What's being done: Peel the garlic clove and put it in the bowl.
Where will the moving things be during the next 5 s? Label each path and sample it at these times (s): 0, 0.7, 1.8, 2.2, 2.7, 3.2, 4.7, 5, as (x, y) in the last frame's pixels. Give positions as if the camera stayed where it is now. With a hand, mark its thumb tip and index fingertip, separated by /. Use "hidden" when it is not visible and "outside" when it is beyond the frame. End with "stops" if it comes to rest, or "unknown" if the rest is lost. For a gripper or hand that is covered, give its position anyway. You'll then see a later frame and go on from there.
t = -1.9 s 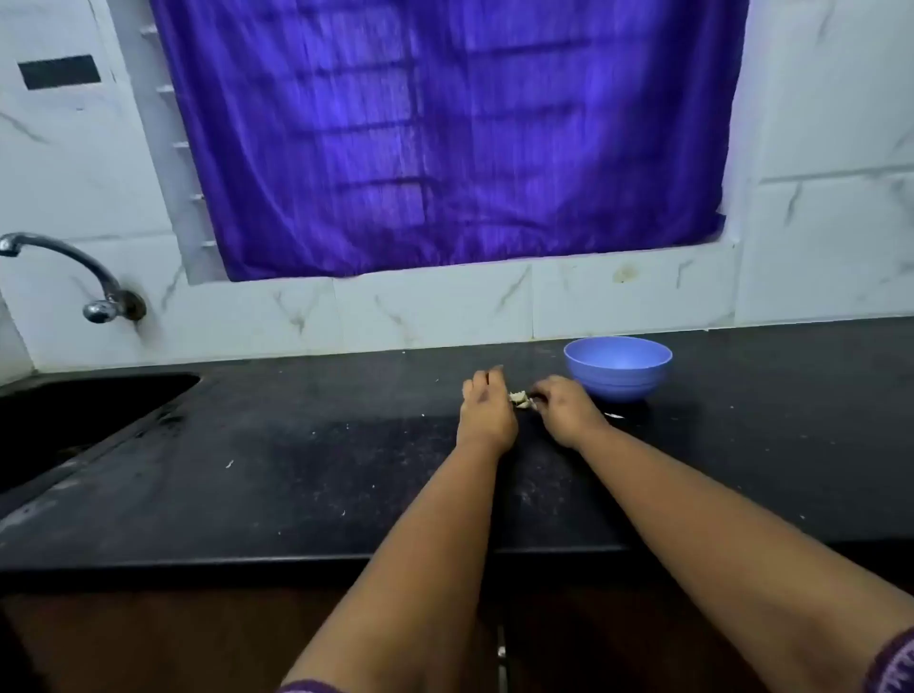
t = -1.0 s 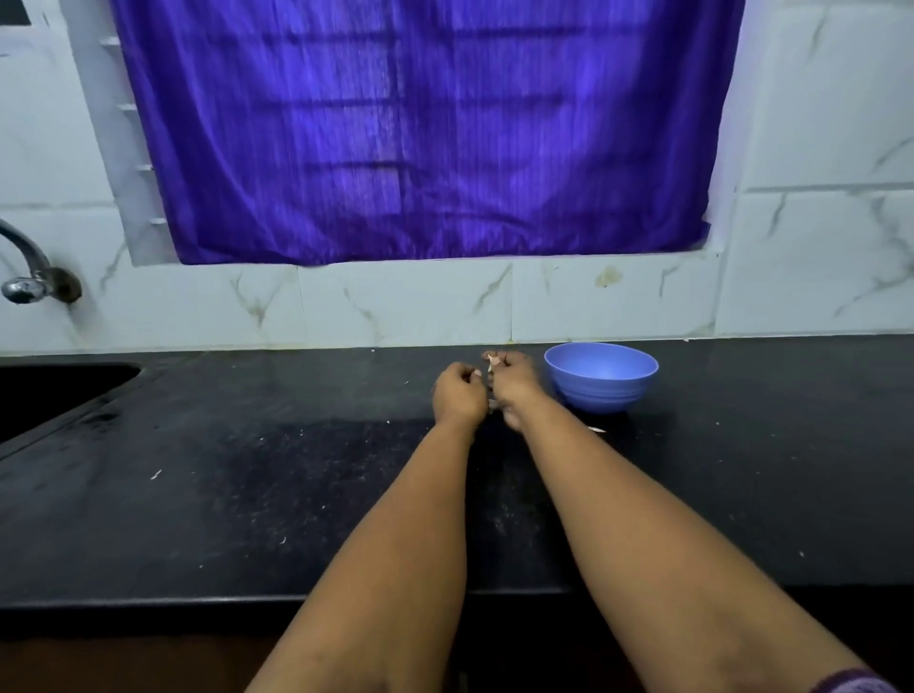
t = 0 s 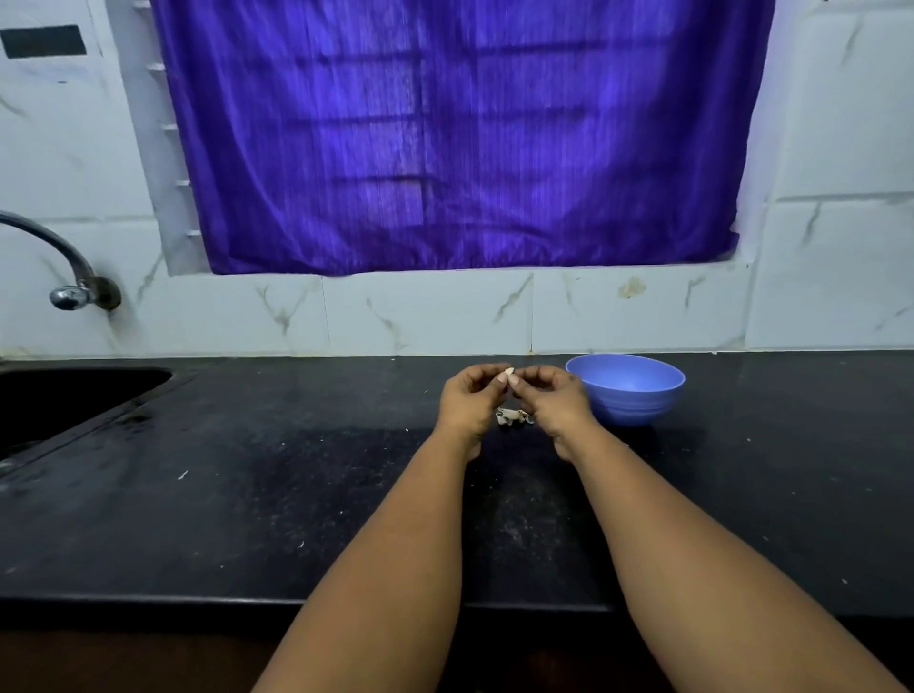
small garlic clove: (508, 373) (508, 375) (510, 379) (497, 383) (478, 404) hidden (485, 387) (487, 387)
pale garlic clove: hidden hidden hidden hidden hidden (514, 407) (510, 387) (512, 382)
left hand: (508, 378)/(511, 372) (508, 378)/(513, 374) (513, 382)/(514, 378) (493, 380)/(498, 378) (475, 414)/(481, 408) (480, 416)/(486, 409) (488, 389)/(484, 395) (484, 383)/(483, 395)
right hand: (507, 377)/(510, 376) (508, 377)/(517, 369) (510, 375)/(508, 378) (524, 378)/(520, 378) (522, 409)/(506, 396) (516, 404)/(514, 406) (505, 389)/(511, 386) (506, 392)/(515, 377)

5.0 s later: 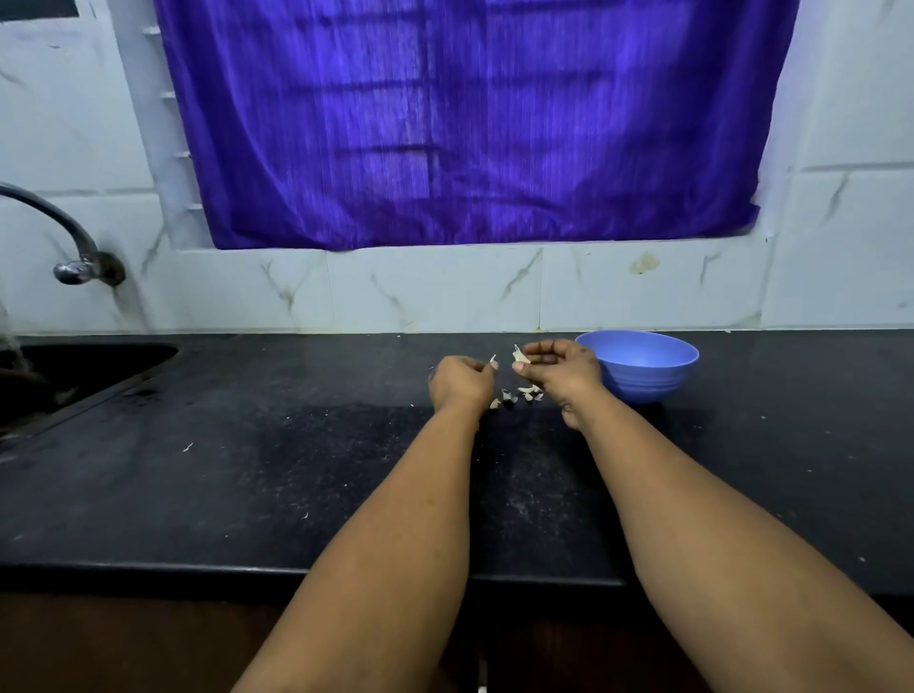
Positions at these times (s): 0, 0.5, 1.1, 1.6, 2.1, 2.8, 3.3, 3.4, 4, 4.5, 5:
pale garlic clove: (520, 357) (514, 357) (512, 355) (513, 358) (484, 394) (489, 382) (515, 365) (512, 359) (507, 360) (514, 368) (503, 358)
left hand: (491, 359)/(490, 371) (517, 361)/(517, 362) (514, 363)/(513, 356) (514, 366)/(514, 358) (472, 385)/(476, 379) (484, 381)/(486, 379) (517, 363)/(515, 364) (511, 356)/(511, 361) (506, 359)/(511, 365) (513, 366)/(518, 369) (496, 353)/(503, 357)
right hand: (514, 368)/(524, 353) (512, 364)/(511, 356) (511, 353)/(514, 350) (520, 350)/(524, 352) (552, 383)/(542, 366) (509, 383)/(507, 384) (520, 362)/(524, 363) (516, 362)/(518, 361) (504, 357)/(518, 357) (516, 362)/(522, 365) (515, 357)/(516, 361)

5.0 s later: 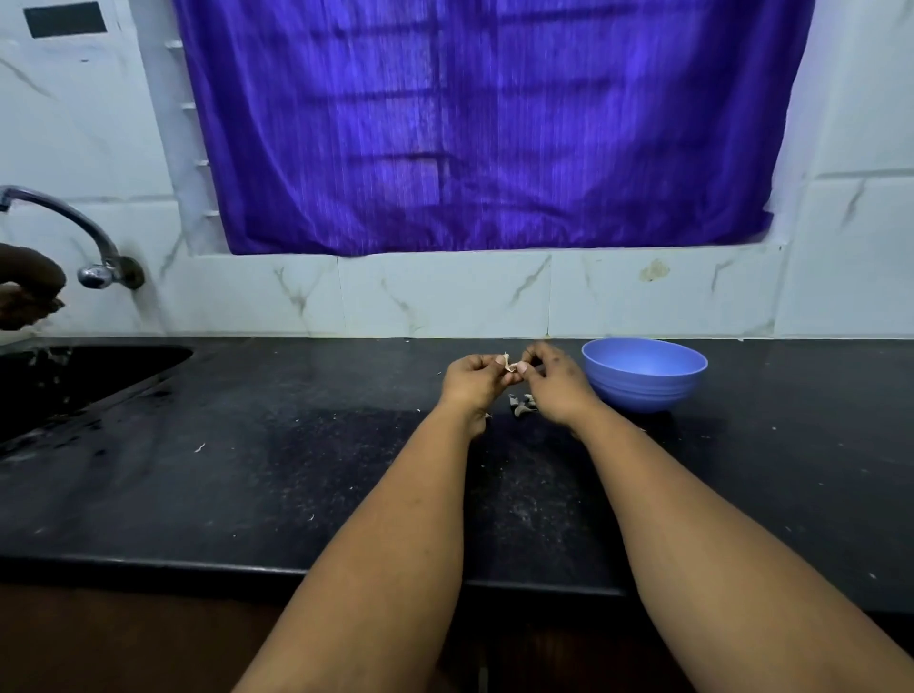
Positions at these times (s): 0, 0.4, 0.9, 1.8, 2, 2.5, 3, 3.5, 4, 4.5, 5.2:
pale garlic clove: (508, 364) (503, 360) (509, 357) (483, 356) (507, 366) (517, 368) (521, 364) (520, 364) (519, 369) (514, 368) (509, 355)
left hand: (502, 359)/(508, 364) (499, 357)/(503, 357) (507, 358)/(509, 355) (482, 357)/(484, 356) (505, 364)/(506, 361) (520, 375)/(517, 360) (521, 369)/(517, 365) (517, 365)/(519, 361) (516, 370)/(516, 365) (511, 372)/(505, 359) (514, 364)/(513, 355)
right hand: (520, 363)/(522, 368) (524, 354)/(531, 353) (529, 358)/(525, 364) (549, 383)/(546, 384) (553, 390)/(546, 383) (517, 363)/(519, 362) (518, 366)/(525, 360) (520, 365)/(527, 356) (521, 371)/(528, 367) (520, 370)/(520, 371) (546, 369)/(546, 371)

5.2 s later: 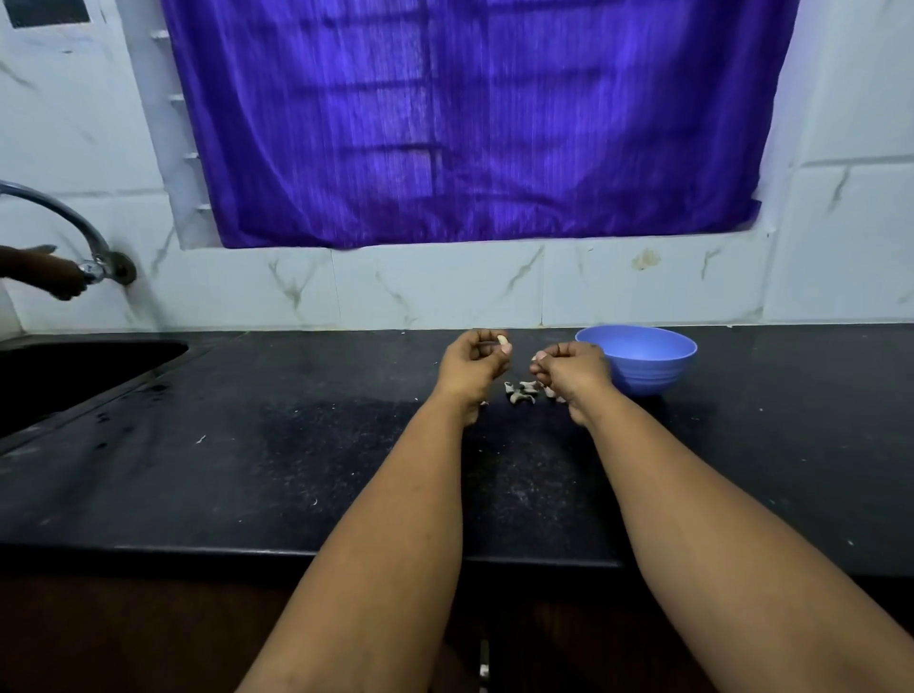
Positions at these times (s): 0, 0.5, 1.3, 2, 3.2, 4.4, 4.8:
pale garlic clove: (504, 343) (507, 383) (531, 377) (522, 357) (513, 355) stops
left hand: (509, 352)/(508, 343) (502, 380)/(507, 378) (528, 387)/(526, 388) (523, 362)/(519, 364) (504, 351)/(509, 344) (518, 359)/(517, 355) (509, 355)/(513, 349)
right hand: (541, 356)/(540, 358) (544, 379)/(536, 382) (537, 368)/(538, 372) (528, 352)/(524, 347) (510, 355)/(514, 351) stops

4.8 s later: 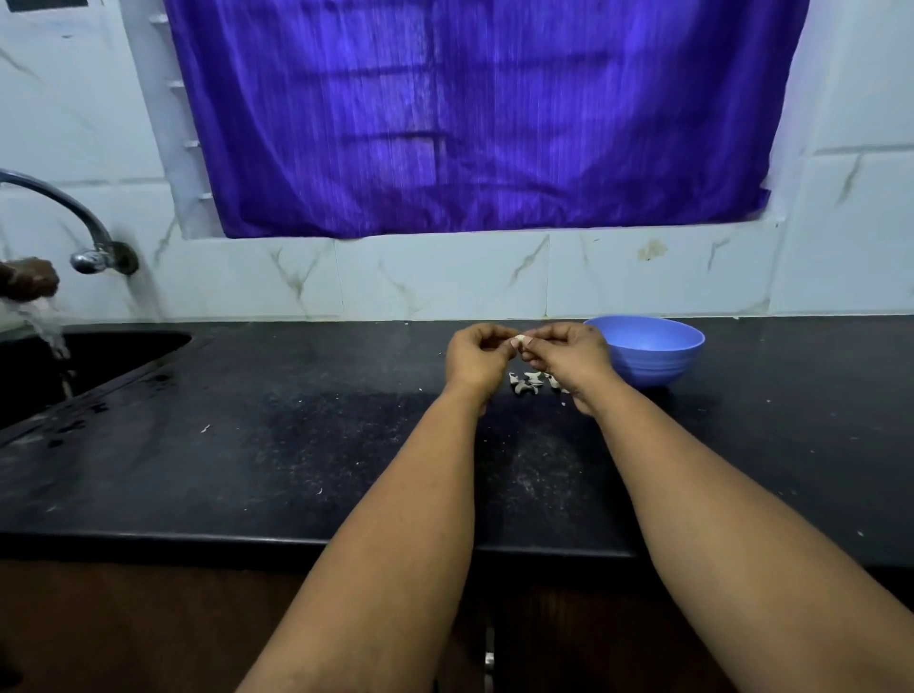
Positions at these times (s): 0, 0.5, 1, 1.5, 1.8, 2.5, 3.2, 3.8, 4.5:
right hand: (521, 341)/(523, 340) (518, 343)/(523, 358) (528, 342)/(523, 353) (527, 344)/(527, 342) (518, 345)/(521, 349) (519, 347)/(527, 360) (520, 335)/(528, 346) stops

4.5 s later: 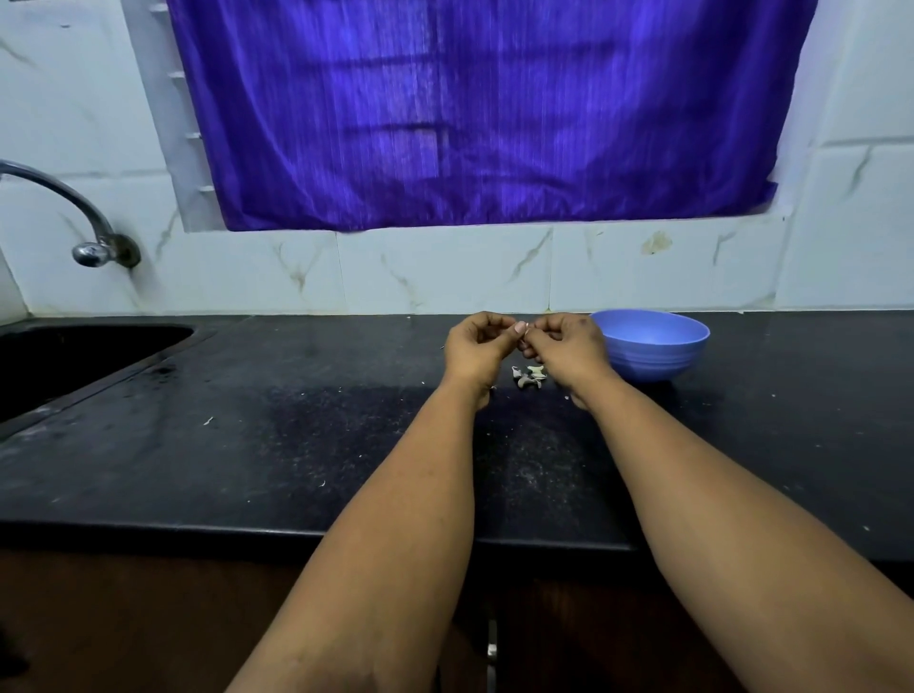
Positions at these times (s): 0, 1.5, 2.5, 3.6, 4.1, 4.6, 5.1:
left hand: (525, 330)/(518, 328) (523, 346)/(524, 334) (522, 339)/(517, 324) (527, 346)/(525, 325) (531, 350)/(524, 327) (525, 341)/(512, 326) (521, 332)/(524, 329)
right hand: (522, 328)/(526, 337) (550, 351)/(556, 355) (529, 334)/(531, 327) (532, 338)/(531, 340) (533, 338)/(535, 339) (528, 329)/(530, 326) (528, 330)/(528, 333)

